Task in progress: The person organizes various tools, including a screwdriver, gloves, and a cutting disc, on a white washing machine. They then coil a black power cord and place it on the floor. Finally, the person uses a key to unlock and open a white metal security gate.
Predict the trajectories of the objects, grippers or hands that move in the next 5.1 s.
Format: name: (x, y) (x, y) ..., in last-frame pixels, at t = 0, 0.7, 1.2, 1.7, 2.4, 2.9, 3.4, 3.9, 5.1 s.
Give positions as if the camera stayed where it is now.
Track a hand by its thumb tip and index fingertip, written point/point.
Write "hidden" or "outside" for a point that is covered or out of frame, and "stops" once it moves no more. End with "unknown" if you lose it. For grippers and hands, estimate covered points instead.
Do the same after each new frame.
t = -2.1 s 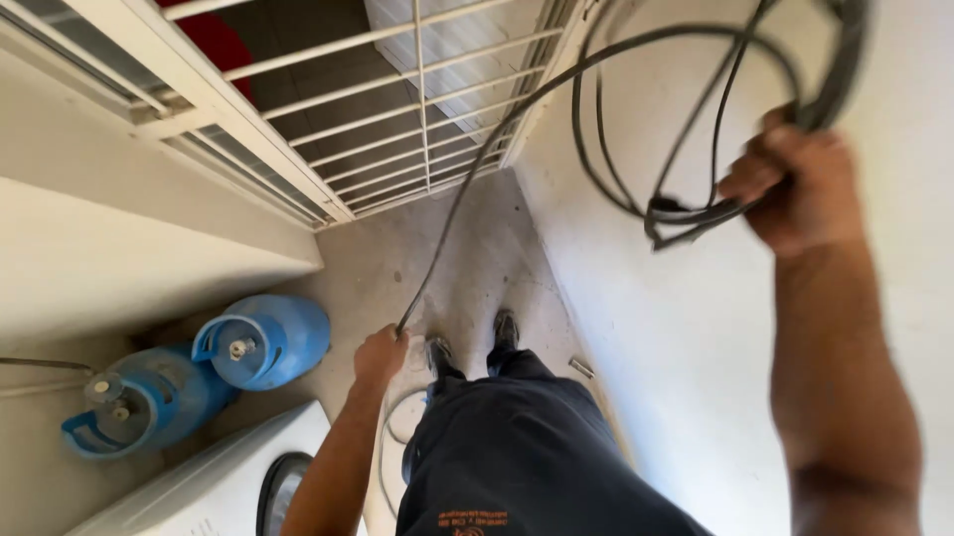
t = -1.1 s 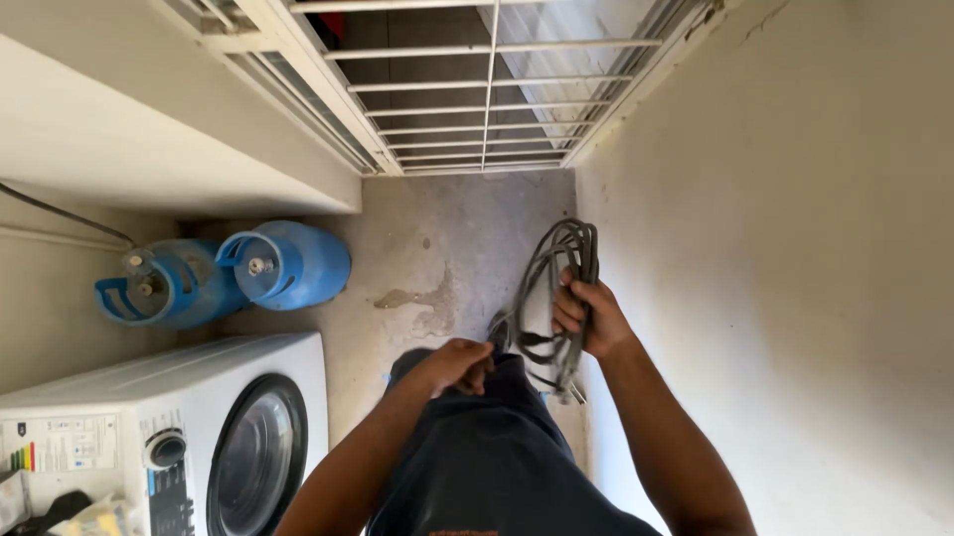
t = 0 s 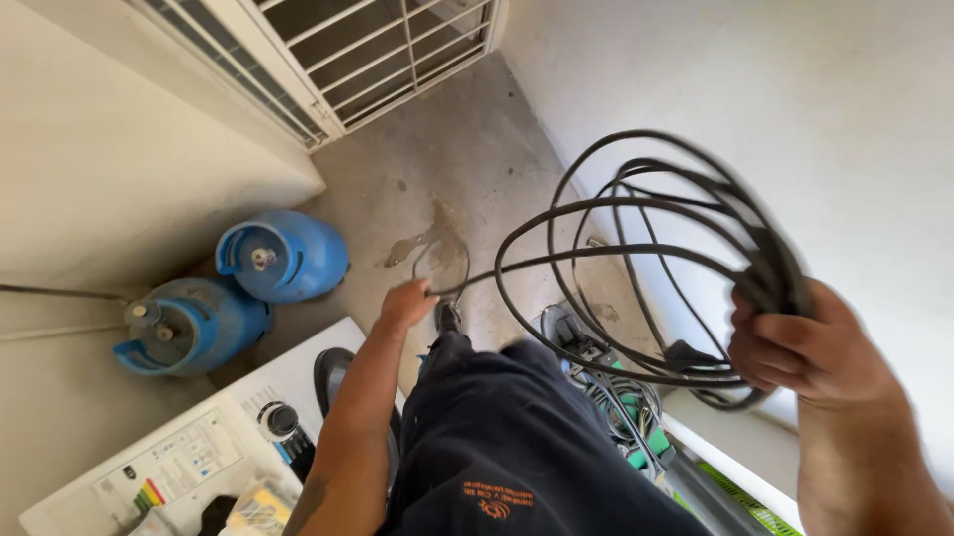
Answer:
black power cord: (663, 268) (817, 459) outside outside outside outside outside outside outside
left hand: (438, 297)/(429, 291) (595, 488)/(587, 477) outside/(571, 519) outside outside outside/(563, 513) outside outside outside
right hand: (758, 327)/(745, 324) (774, 488)/(767, 487) outside unknown

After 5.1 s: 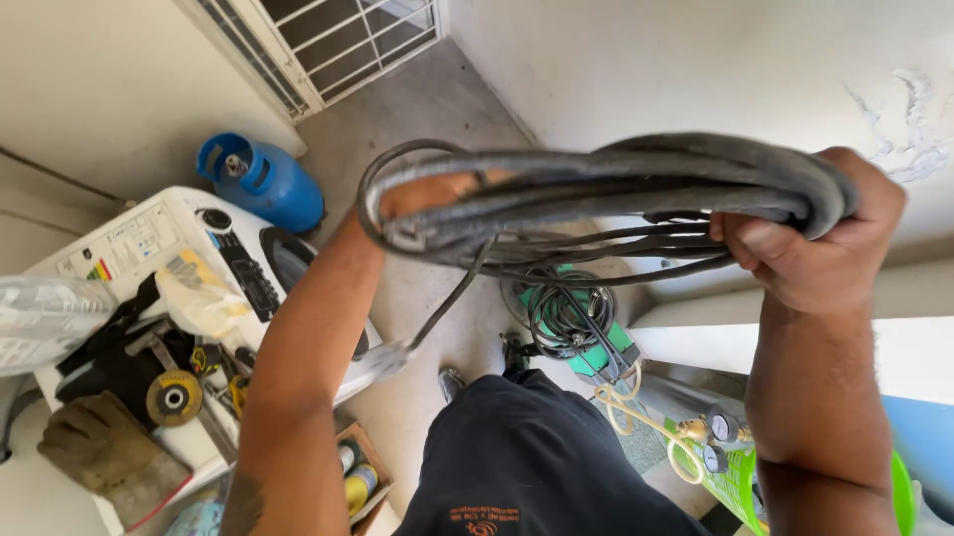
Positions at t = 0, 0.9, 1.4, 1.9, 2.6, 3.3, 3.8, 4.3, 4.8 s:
black power cord: (611, 201) (697, 221) (608, 374) (689, 517) (694, 443) (689, 422) stops
left hand: (469, 206)/(499, 202) (565, 353)/(607, 321) (602, 401)/(622, 364) (739, 500)/(764, 479) outside (626, 489)/(622, 479) (488, 335)/(491, 331) (390, 159)/(395, 161) (328, 11)/outside
right hand: (745, 229)/(791, 213) (793, 326)/(774, 342) (666, 513)/(677, 495) (734, 523)/(733, 481) (747, 450)/(757, 448) (643, 476)/(640, 479) (504, 328)/(502, 326) (411, 171)/(414, 171) (345, 8)/(341, 10)

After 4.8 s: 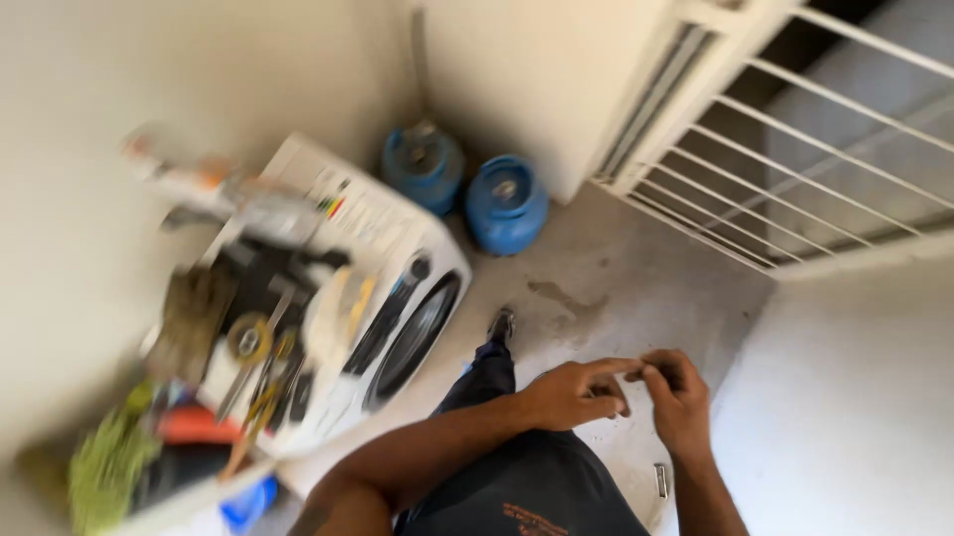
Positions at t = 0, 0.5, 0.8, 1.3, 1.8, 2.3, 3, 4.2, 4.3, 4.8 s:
white metal security gate: (805, 156) (805, 156) (805, 156) (805, 156) (805, 156) (805, 156) (805, 156) (789, 67) (786, 66) (793, 51)
left hand: (614, 404)/(644, 363) (714, 359)/(732, 362) (724, 431)/(728, 427) (687, 517)/(688, 501) (714, 479)/(711, 461) (816, 490)/(803, 473) (882, 400)/(875, 403) outside outside outside
right hand: (650, 370)/(646, 365) (714, 364)/(721, 361) (719, 432)/(730, 433) (699, 514)/(693, 518) (712, 464)/(705, 465) (788, 476)/(785, 482) (854, 415)/(853, 414) outside outside outside

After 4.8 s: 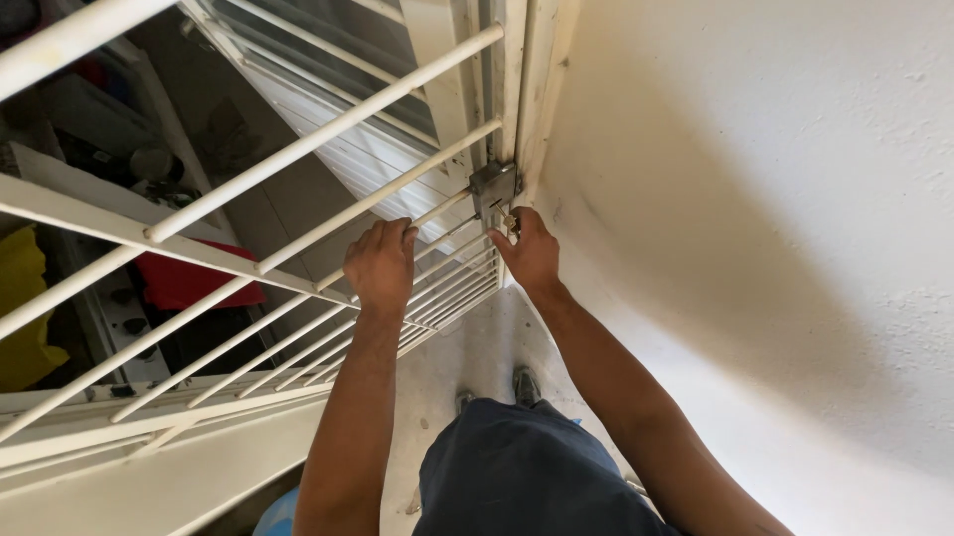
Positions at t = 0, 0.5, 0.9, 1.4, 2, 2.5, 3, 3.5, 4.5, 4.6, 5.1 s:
white metal security gate: (291, 280) (278, 283) (277, 273) (271, 269) (266, 263) (266, 267) stops
right hand: (498, 227)/(513, 220) (514, 218)/(508, 227) (549, 342)/(557, 331) (541, 233)/(539, 232) (547, 168)/(532, 168) (504, 208)/(529, 166) (465, 220)/(497, 166) (486, 223)/(502, 188) (521, 212)/(521, 208) (513, 202)/(510, 213) (506, 226)/(516, 229)

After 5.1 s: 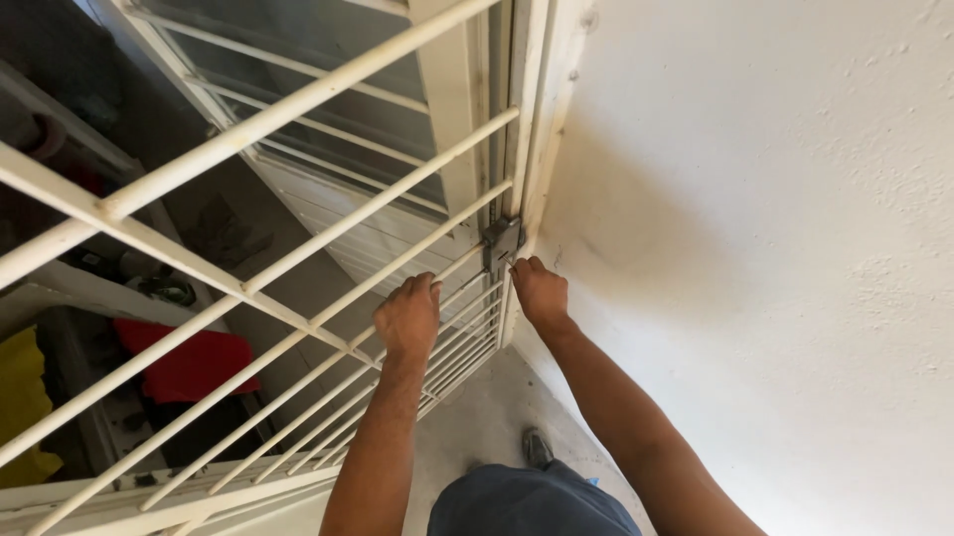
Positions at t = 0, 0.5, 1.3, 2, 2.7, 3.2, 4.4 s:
bunch of keys: (513, 265) (516, 279) (521, 269) (521, 270) (518, 269) (516, 268) (519, 295)
white metal security gate: (310, 328) (313, 323) (317, 322) (325, 341) (318, 351) stops
left hand: (439, 288)/(430, 282) (439, 286)/(429, 283) (444, 287)/(433, 285) (478, 300)/(462, 283) (463, 298)/(454, 307) (464, 315)/(453, 290) (446, 306)/(441, 318)
right hand: (512, 274)/(521, 275) (513, 269)/(511, 273) (509, 275)/(523, 266) (550, 397)/(552, 385) (541, 326)/(546, 307) (514, 273)/(519, 273) (517, 272)/(510, 289)

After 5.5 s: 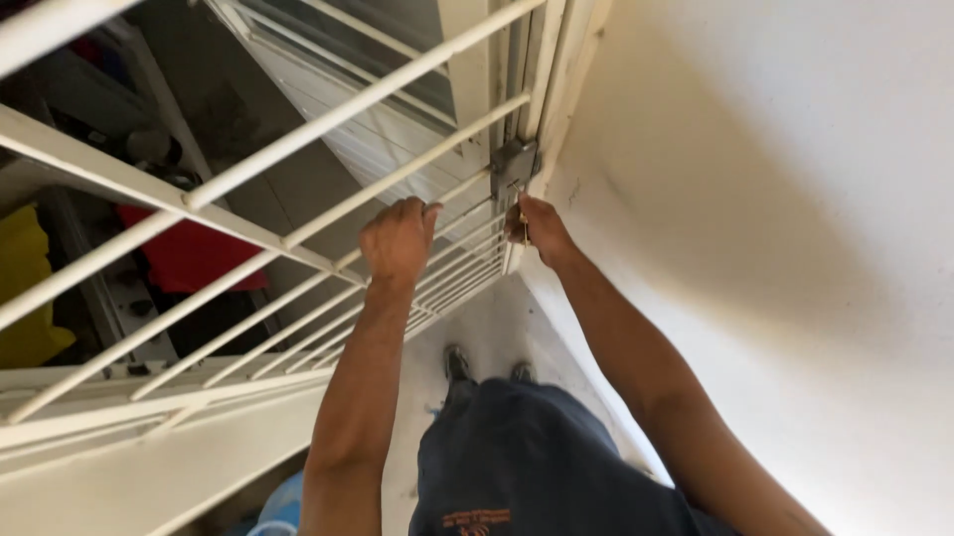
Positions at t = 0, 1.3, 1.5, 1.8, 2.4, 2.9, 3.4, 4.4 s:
white metal security gate: (291, 246) (291, 257) (293, 257) (271, 231) (284, 245) (269, 215) (256, 201) (297, 242)
left hand: (437, 215)/(416, 226) (438, 218)/(421, 220) (437, 219)/(421, 223) (447, 231)/(431, 205) (450, 247)/(436, 205) (454, 259)/(436, 206) (455, 267)/(438, 212) (471, 333)/(460, 296)
right hand: (521, 199)/(508, 218) (520, 209)/(512, 211) (518, 218)/(525, 203) (515, 257)/(534, 234) (526, 259)/(536, 246) (519, 299)/(527, 286) (499, 284)/(511, 276) (508, 305)/(511, 293)

